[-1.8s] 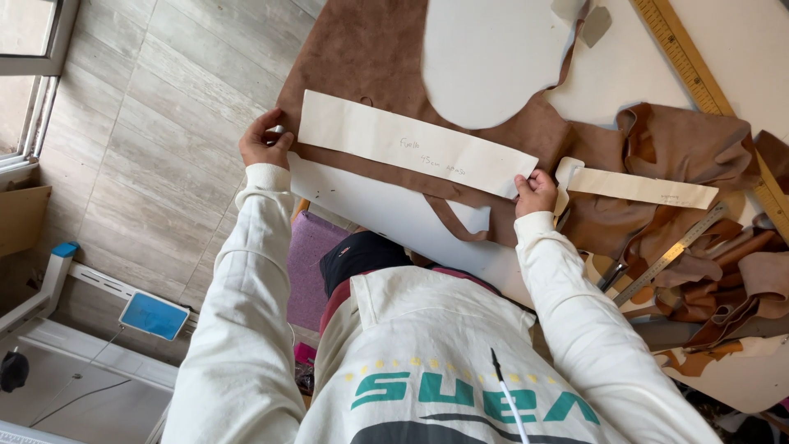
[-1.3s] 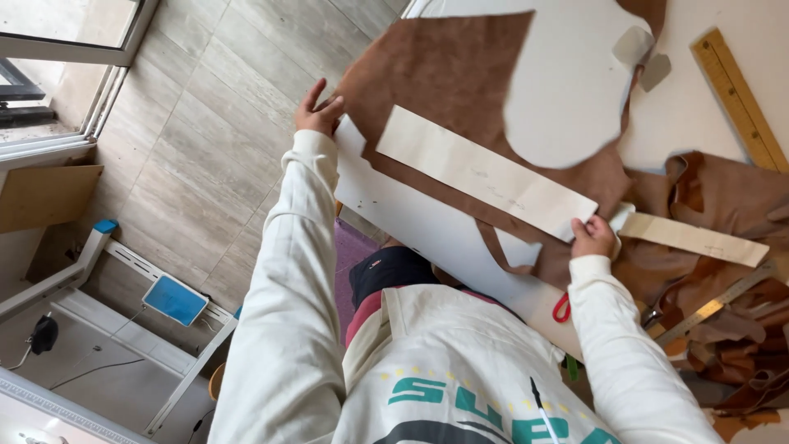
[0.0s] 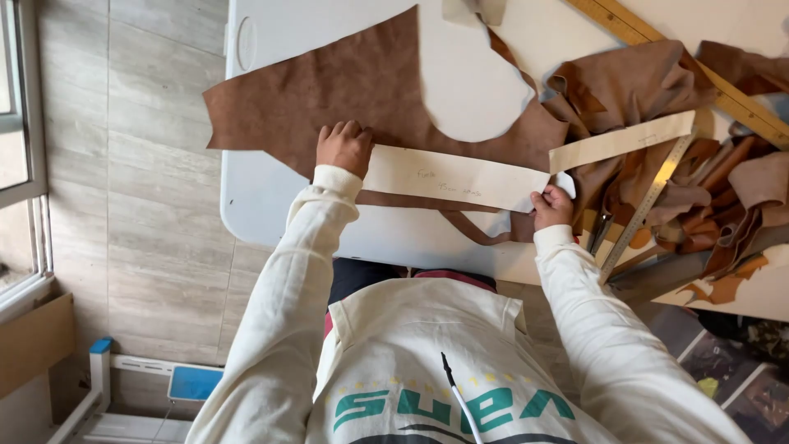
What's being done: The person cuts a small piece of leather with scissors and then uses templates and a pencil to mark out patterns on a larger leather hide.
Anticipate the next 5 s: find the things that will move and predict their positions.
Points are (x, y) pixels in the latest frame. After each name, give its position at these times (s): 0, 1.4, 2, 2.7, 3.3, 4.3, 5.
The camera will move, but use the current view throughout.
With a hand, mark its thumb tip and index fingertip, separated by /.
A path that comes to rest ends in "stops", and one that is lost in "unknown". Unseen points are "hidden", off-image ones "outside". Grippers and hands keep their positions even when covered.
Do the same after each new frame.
wide white paper template: (450, 178) (422, 164) (405, 163) stops
left hand: (368, 143)/(365, 137) (352, 193)/(334, 137) (338, 181)/(313, 136) (317, 189)/(266, 163) (311, 183)/(280, 163) (302, 182)/(285, 158) (295, 188)/(283, 160)
right hand: (532, 190)/(538, 188) (517, 183)/(521, 170) (501, 173)/(513, 164) (502, 175)/(512, 168) (505, 174)/(512, 168) (501, 178)/(508, 174) (505, 181)/(509, 176)

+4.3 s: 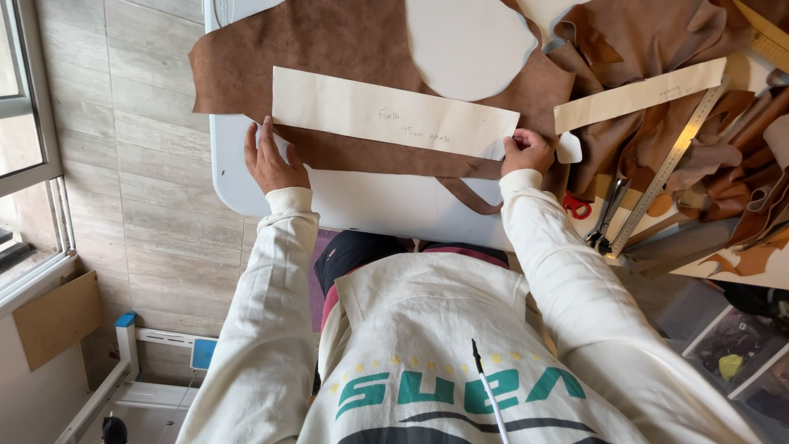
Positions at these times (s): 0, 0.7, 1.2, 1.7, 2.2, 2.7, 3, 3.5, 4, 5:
wide white paper template: (393, 113) (396, 116) (394, 115) (394, 116) (393, 116) (395, 115) (394, 119) (404, 120) stops
red-handled scissors: (576, 205) (576, 205) (576, 205) (576, 205) (576, 205) (576, 205) (576, 205) (576, 205) (576, 205) (606, 206)
left hand: (289, 146)/(267, 119) (281, 152)/(264, 121) (290, 154)/(270, 120) (293, 154)/(276, 123) (293, 155)/(286, 125) (320, 151)/(304, 120) (432, 178)/(442, 149) (448, 174)/(450, 150) (472, 182)/(479, 148) (466, 188)/(473, 153)
right hand: (505, 138)/(512, 133) (509, 142)/(513, 135) (508, 141)/(513, 135) (507, 139)/(514, 134) (506, 138)/(512, 134) (507, 137)/(513, 134) (508, 140)/(514, 138) (576, 269)/(577, 266) (577, 239)/(595, 228) (602, 218)/(627, 215)

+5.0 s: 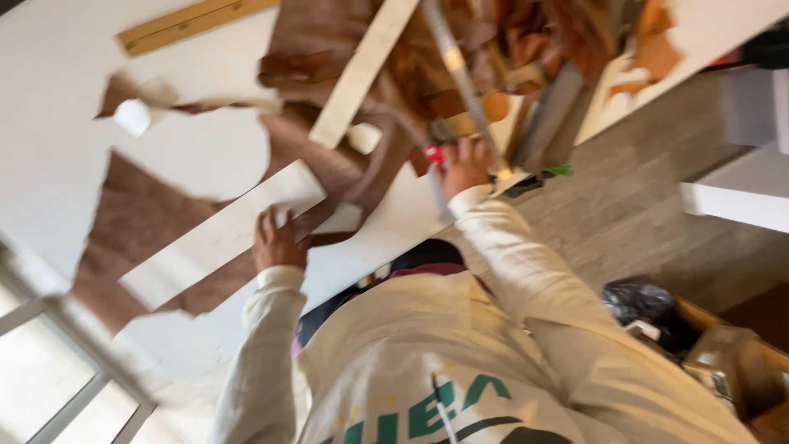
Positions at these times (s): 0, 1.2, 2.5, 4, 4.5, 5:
large brown leather hide: (175, 216) (175, 216) (175, 216) (175, 216) (285, 157) (309, 150)
narrow cream paper template: (364, 65) (364, 65) (362, 45) stops
red-handled scissors: (433, 154) hidden hidden hidden hidden (417, 182)
left hand: (311, 238)/(290, 211) (298, 221)/(290, 189) stops
right hand: (438, 166)/(448, 150) (350, 164)/(350, 122) (292, 115)/(275, 55) (287, 116)/(297, 117) (285, 79)/(276, 51) (385, 156)/(393, 143)

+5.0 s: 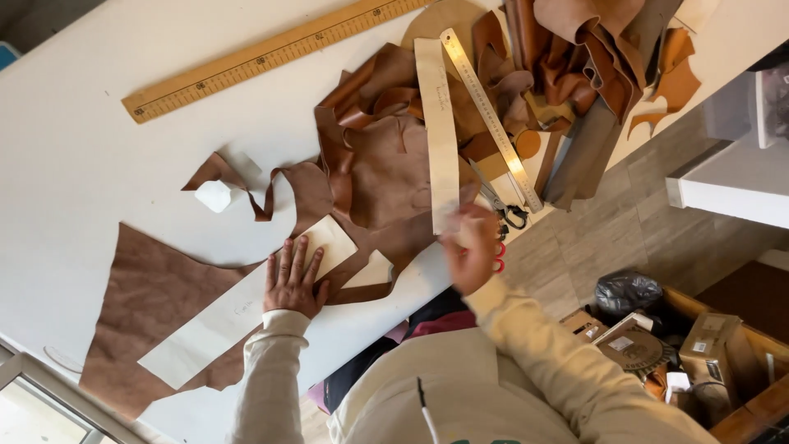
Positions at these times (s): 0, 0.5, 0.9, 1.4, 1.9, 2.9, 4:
large brown leather hide: (339, 203) (353, 208) (335, 199) (323, 213) stops
narrow cream paper template: (439, 133) (410, 126) (334, 57) stops
metal ruler: (491, 120) (491, 120) (491, 120) (481, 112) (479, 109) (480, 105) (485, 120)
right hand: (445, 228)/(454, 214) (434, 147)/(452, 160) (388, 144)/(374, 128) (516, 162)/(524, 152) (525, 156)/(521, 154) (495, 158)/(507, 147) (511, 165)/(515, 156)

